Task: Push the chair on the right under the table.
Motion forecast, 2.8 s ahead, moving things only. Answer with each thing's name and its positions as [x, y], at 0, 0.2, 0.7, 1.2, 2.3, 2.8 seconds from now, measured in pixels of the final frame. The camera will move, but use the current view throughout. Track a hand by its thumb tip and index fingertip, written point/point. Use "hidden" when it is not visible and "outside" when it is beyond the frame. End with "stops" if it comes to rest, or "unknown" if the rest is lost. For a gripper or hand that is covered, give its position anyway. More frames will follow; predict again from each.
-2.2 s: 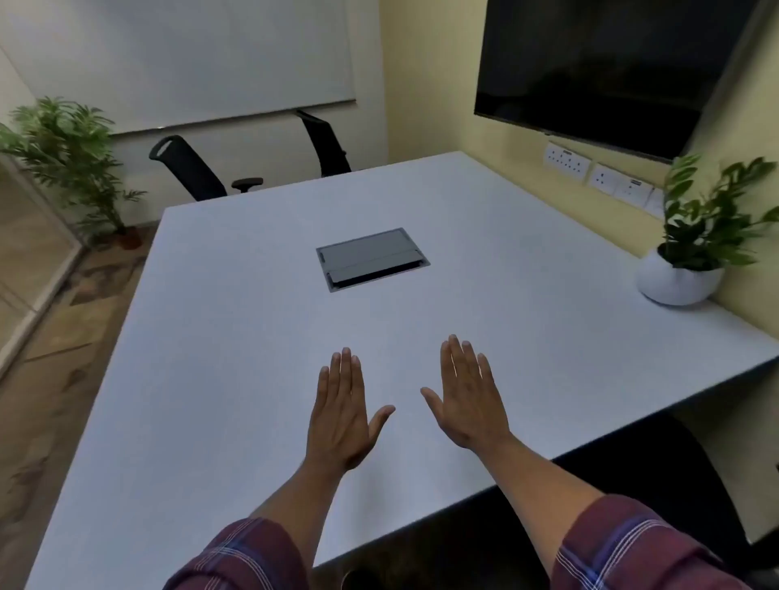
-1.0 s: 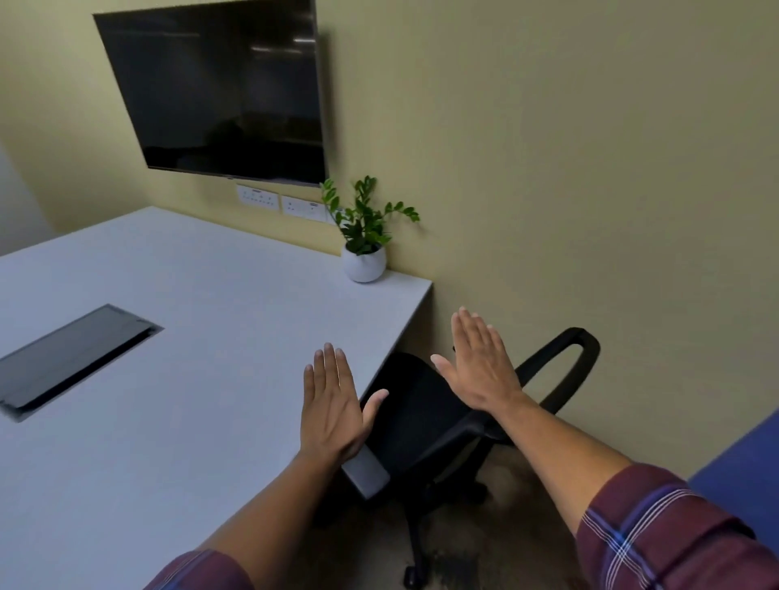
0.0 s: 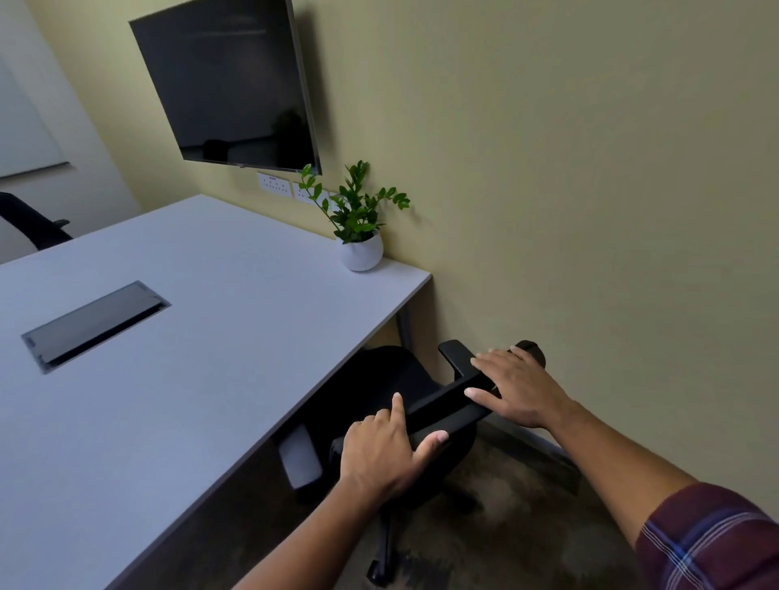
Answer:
black office chair: [414, 426] [408, 424] [389, 411] [394, 390] [385, 355] [376, 355]
left hand: [444, 431]/[394, 387] [436, 425]/[385, 400] [409, 393]/[364, 406] [390, 359]/[351, 380] [389, 300]/[357, 323] [379, 299]/[350, 323]
right hand: [468, 388]/[476, 360] [458, 384]/[465, 370] [427, 359]/[433, 349] [402, 323]/[408, 321] [394, 282]/[394, 281] [391, 282]/[386, 282]

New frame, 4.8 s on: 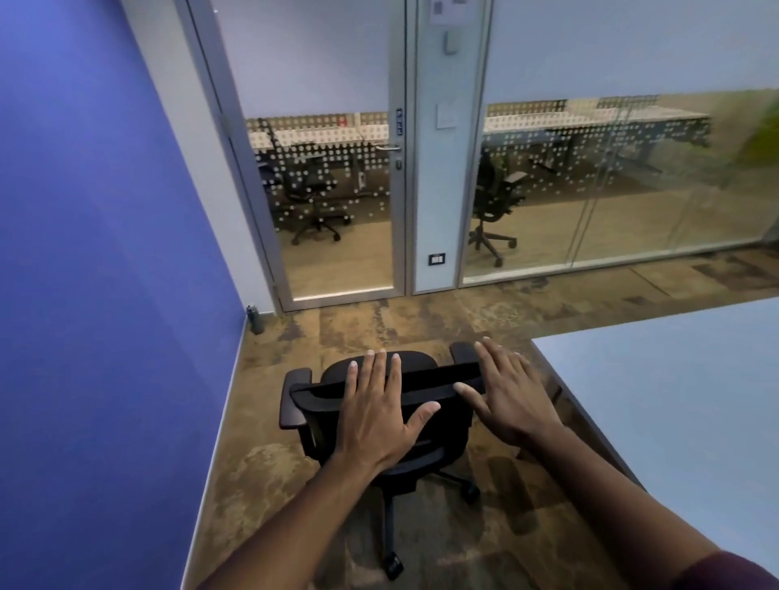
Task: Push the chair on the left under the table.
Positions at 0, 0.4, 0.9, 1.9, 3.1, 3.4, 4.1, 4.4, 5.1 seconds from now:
black office chair: [389, 420] [400, 400] [408, 405] [441, 488] outside outside outside outside outside
left hand: [434, 403]/[393, 358] [396, 386]/[354, 362] [402, 390]/[366, 384] [453, 487]/[407, 457] outside outside [704, 585]/[658, 546] [708, 546]/[679, 513] [729, 501]/[703, 481]
right hand: [459, 378]/[479, 343] [424, 372]/[437, 341] [433, 382]/[460, 386] [494, 480]/[526, 485] outside outside outside outside outside

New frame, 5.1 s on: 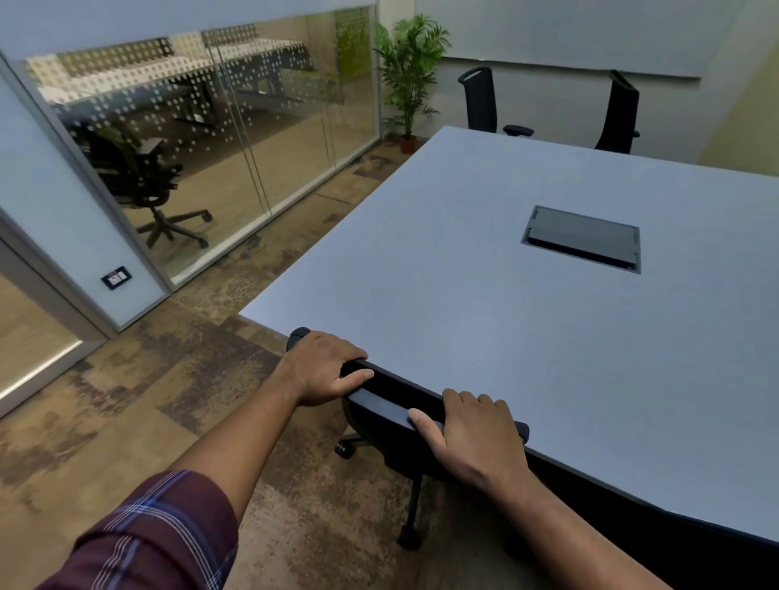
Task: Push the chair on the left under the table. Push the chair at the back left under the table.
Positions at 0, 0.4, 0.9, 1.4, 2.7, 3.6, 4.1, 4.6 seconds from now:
black office chair: [402, 423] [397, 421] [395, 426] [347, 381] hidden hidden hidden hidden
left hand: [370, 367]/[362, 358] [369, 363]/[360, 357] [362, 362]/[349, 329] [276, 282]/[254, 252] [185, 167]/[170, 142] [292, 120]/[288, 106] [337, 98]/[335, 85] [375, 84]/[375, 72]
right hand: [414, 409]/[448, 416] [408, 402]/[444, 413] [385, 371]/[416, 362] [299, 287]/[330, 269] [216, 170]/[240, 154] [311, 123]/[328, 111] [353, 103]/[369, 95] [389, 84]/[404, 77]

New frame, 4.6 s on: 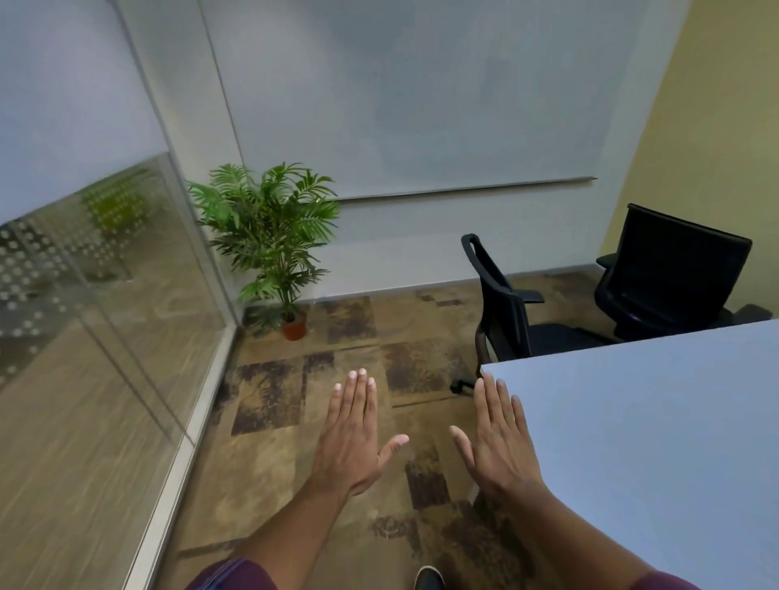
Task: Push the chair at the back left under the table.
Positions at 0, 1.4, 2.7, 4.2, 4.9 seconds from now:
black office chair: [511, 319] [511, 319] [522, 284] [523, 268] [543, 272]
left hand: [404, 429]/[368, 377] [477, 250]/[483, 237] [506, 241]/[512, 247] [517, 233]/[527, 241] [552, 239]/[566, 252]
right hand: [455, 419]/[481, 376] [474, 260]/[509, 261] [491, 248]/[524, 264] [497, 237]/[495, 256] [526, 240]/[517, 261]

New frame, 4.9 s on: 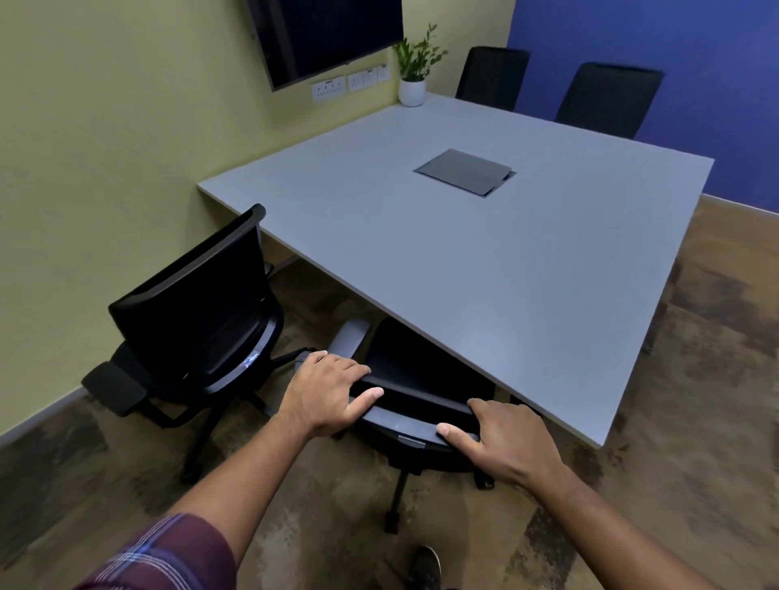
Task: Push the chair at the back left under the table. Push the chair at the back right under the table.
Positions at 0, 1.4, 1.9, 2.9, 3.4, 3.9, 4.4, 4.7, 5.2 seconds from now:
black office chair: [411, 408] [436, 367] [442, 365] [392, 325] stops
black office chair: [201, 335] [201, 335] [201, 335] [201, 335] [201, 335] [209, 336] [218, 329] [234, 317] [247, 305]
left hand: [378, 386]/[363, 374] [407, 303]/[398, 301] [401, 297]/[393, 287] [216, 235]/[191, 221] [188, 236]/[149, 239] [192, 249]/[166, 281] [194, 249]/[172, 280] [194, 247]/[175, 269] [176, 241]/[173, 250]
right hand: [443, 421]/[481, 433] [448, 331]/[473, 349] [437, 321]/[481, 313] [239, 227]/[267, 202] [199, 221]/[209, 203] [211, 230]/[234, 237] [223, 232]/[251, 234] [229, 231]/[261, 237] [222, 233]/[255, 246]

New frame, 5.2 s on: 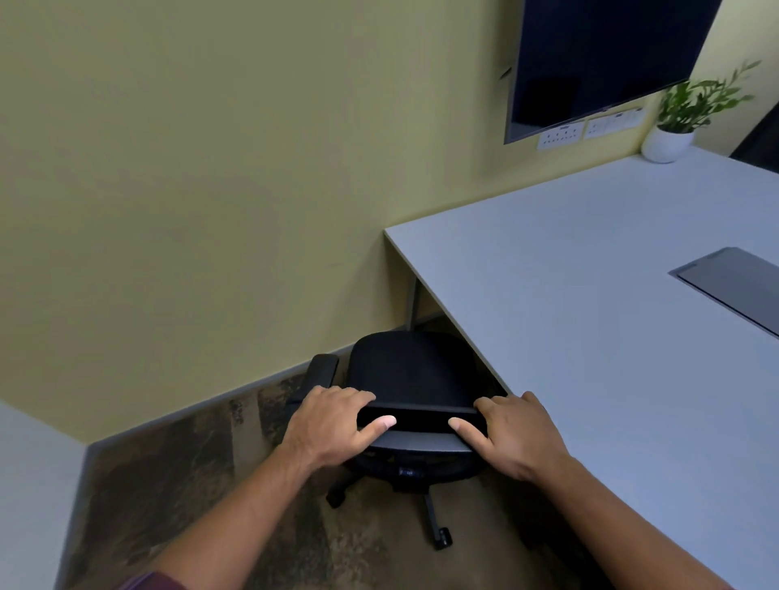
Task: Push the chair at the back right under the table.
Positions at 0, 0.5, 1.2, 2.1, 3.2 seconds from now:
black office chair: [411, 414] [411, 398] [406, 368] [419, 321] [436, 321]
left hand: [392, 415]/[372, 390] [376, 371]/[372, 361] [377, 318]/[379, 315] [403, 259]/[409, 260] [419, 247]/[427, 250]
right hand: [455, 415]/[485, 427] [430, 412]/[463, 415] [420, 375]/[450, 368] [412, 295]/[443, 312] [440, 272]/[472, 287]

